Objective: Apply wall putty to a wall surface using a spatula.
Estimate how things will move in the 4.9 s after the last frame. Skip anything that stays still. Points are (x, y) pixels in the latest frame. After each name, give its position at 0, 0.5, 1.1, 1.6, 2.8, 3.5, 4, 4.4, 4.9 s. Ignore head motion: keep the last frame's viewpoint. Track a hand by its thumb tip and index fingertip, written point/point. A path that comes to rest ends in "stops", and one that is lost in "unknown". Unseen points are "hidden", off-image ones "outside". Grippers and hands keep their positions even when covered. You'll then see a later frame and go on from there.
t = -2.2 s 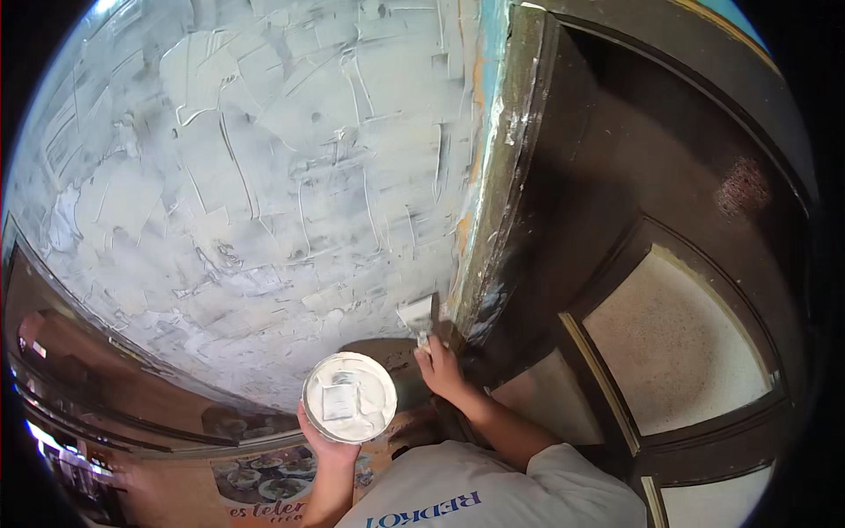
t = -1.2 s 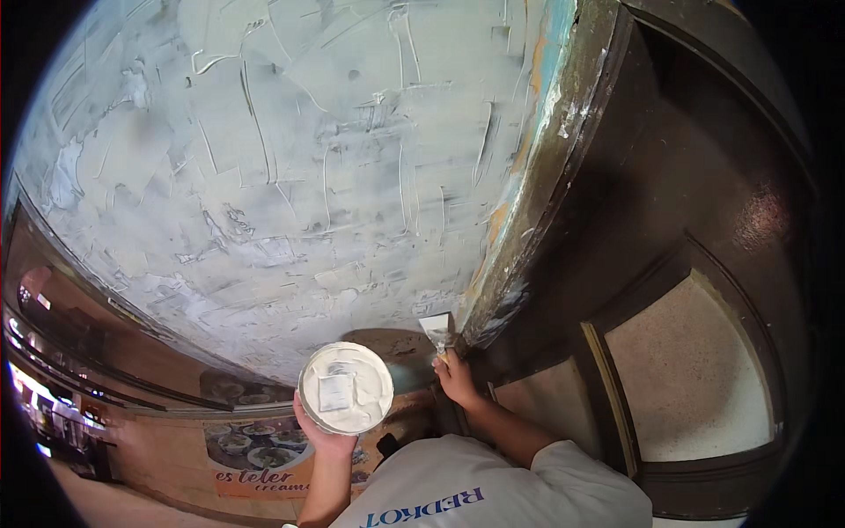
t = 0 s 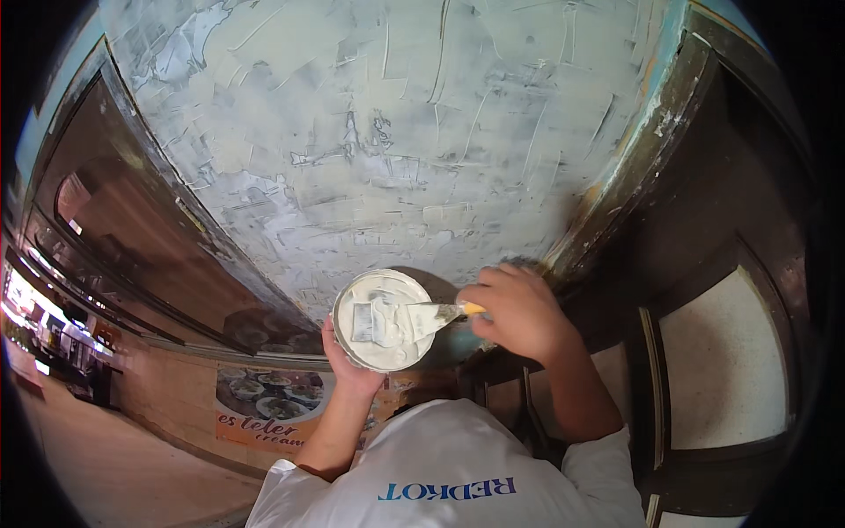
round tub of white putty: (384, 321) (398, 317) (437, 323) (447, 324) (435, 328) (440, 332) (432, 332) (430, 333) (424, 333)
metal spatula with yellow handle: (441, 314) (446, 316) (482, 320) (497, 318) (490, 288) (500, 301) (502, 304) (492, 297) (479, 300)
left hand: (331, 316)/(362, 290) (344, 311)/(375, 289) (392, 309)/(422, 297) (409, 309)/(437, 297) (397, 314)/(425, 301) (402, 313)/(431, 304) (394, 317)/(422, 306) (393, 316)/(423, 305) unknown
right hand: (483, 319)/(473, 305) (469, 331)/(468, 311) (494, 333)/(491, 330) (503, 331)/(512, 322) (492, 303)/(493, 296) (498, 313)/(495, 309) (496, 318)/(492, 317) (489, 307)/(488, 306) (476, 311)/(478, 306)

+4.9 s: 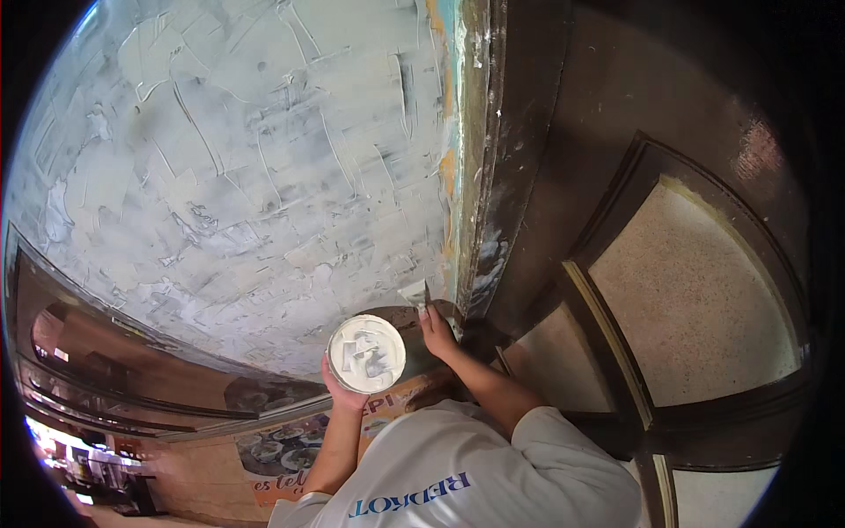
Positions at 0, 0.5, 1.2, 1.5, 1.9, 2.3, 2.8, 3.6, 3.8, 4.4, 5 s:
round tub of white putty: (370, 355) (366, 356) (391, 343) (398, 334) (399, 332) (401, 331) (403, 337) stops
metal spatula with yellow handle: (420, 301) (423, 300) (445, 284) (423, 266) (413, 231) (424, 239) (406, 258) (374, 246) (351, 230) (395, 197) (430, 235)
right hand: (420, 314)/(423, 307) (426, 315)/(428, 311) (453, 293)/(449, 283) (431, 256)/(425, 249) (422, 217)/(415, 201) (435, 225)/(431, 215) (416, 245)/(409, 237) (383, 239)/(375, 229) (375, 217)/(357, 198) (430, 193)/(412, 171) (443, 235)/(431, 222)

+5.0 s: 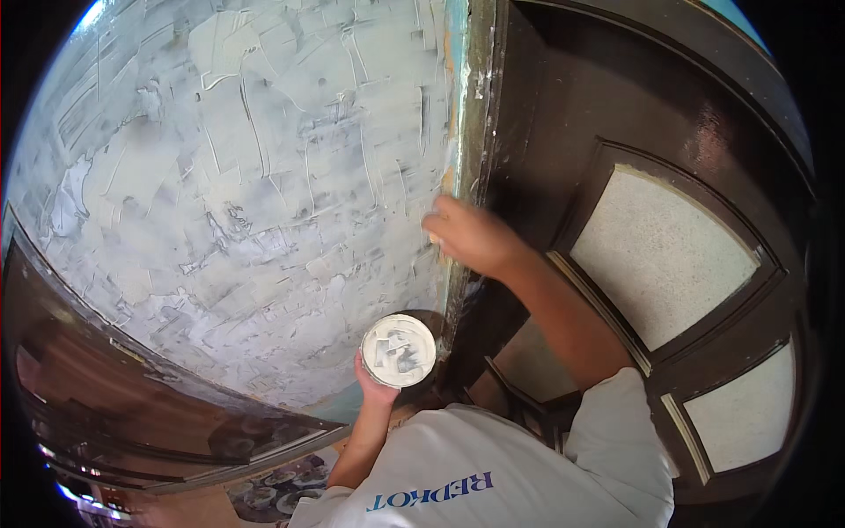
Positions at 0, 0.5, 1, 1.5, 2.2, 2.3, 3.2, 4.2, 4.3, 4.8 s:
round tub of white putty: (399, 351) (403, 343) (399, 347) (393, 347) (393, 344) (393, 344) (341, 368) (328, 372) (328, 372) (317, 377)
metal spatula with yellow handle: (434, 242) (429, 40) (427, 198) (382, 57) (385, 148) (370, 85) (305, 215) (260, 131) (261, 139) (310, 279)
right hand: (444, 241)/(434, 230) (430, 9)/outside (437, 171)/(427, 159) (390, 20)/(377, 4) (392, 123)/(386, 108) (382, 43)/(366, 33) (366, 209)/(355, 209) (274, 175)/(274, 167) (272, 180)/(273, 174) (335, 286)/(318, 264)

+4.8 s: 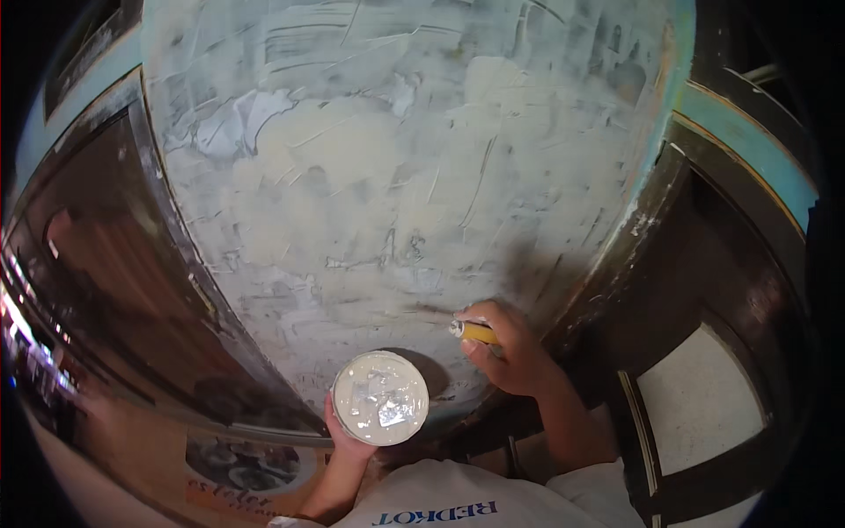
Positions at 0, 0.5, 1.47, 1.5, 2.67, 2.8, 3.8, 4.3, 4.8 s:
round tub of white putty: (380, 399) (363, 401) (349, 402) (347, 403) (389, 412) (389, 410) (335, 396) (327, 397) (321, 406)
metal spatula with yellow handle: (449, 325) (423, 360) (401, 368) (403, 365) (394, 382) (386, 391) (352, 344) (343, 374) (337, 381)
left hand: (328, 391)/(358, 368) (306, 394)/(339, 371) (290, 401)/(319, 374) (289, 402)/(318, 374) (333, 401)/(369, 380) (334, 399)/(370, 377) (282, 392)/(308, 368) (278, 395)/(300, 371) (269, 404)/(293, 378)
right hand: (469, 340)/(462, 315) (470, 355)/(450, 349) (443, 368)/(429, 362) (444, 367)/(429, 362) (431, 368)/(409, 367) (423, 379)/(404, 380) (392, 343)/(382, 342) (388, 368)/(380, 371) (373, 377)/(363, 367)

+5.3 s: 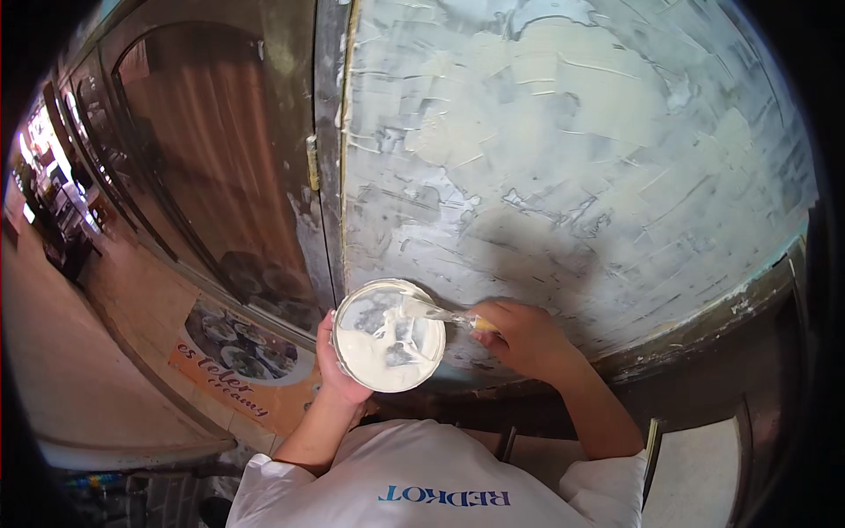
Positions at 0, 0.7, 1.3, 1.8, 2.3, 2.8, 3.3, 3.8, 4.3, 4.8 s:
round tub of white putty: (388, 335) (400, 327) hidden hidden (409, 331) (422, 335) (429, 343) stops
metal spatula with yellow handle: (448, 317) (576, 254) (709, 160) (707, 159) (711, 184) (708, 208) (707, 232) (702, 254) (679, 261) (690, 285)
right hand: (482, 333)/(476, 317) (607, 290)/(606, 274) (735, 216)/(738, 187) (729, 209)/(733, 183) (729, 227)/(733, 205) (718, 249)/(726, 226) (717, 268)/(722, 249) (707, 284)/(715, 267) (686, 291)/(696, 275) (689, 319)/(702, 304)

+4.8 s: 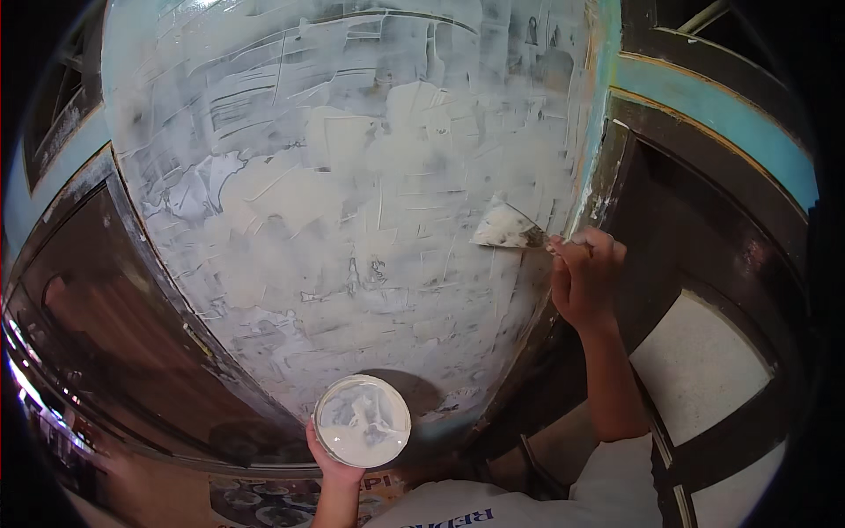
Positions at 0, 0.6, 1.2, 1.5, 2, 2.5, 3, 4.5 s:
round tub of white putty: (362, 421) (351, 427) (346, 425) (344, 422) (343, 421) (342, 425) (344, 425) (317, 442)
metal spatula with yellow handle: (528, 235) (391, 419) (370, 412) (373, 409) (401, 283) (396, 280) (417, 273) (354, 402)
left hand: (309, 419)/(335, 396) (302, 424)/(328, 399) (295, 426)/(318, 399) (293, 425)/(316, 399) (293, 422)/(315, 398) (292, 425)/(314, 400) (293, 424)/(316, 400) (267, 445)/(288, 419)
right hand: (554, 260)/(550, 241) (420, 421)/(414, 410) (403, 418)/(389, 404) (413, 413)/(398, 400) (446, 306)/(431, 294) (449, 299)/(429, 283) (463, 297)/(447, 280) (379, 381)/(378, 388)

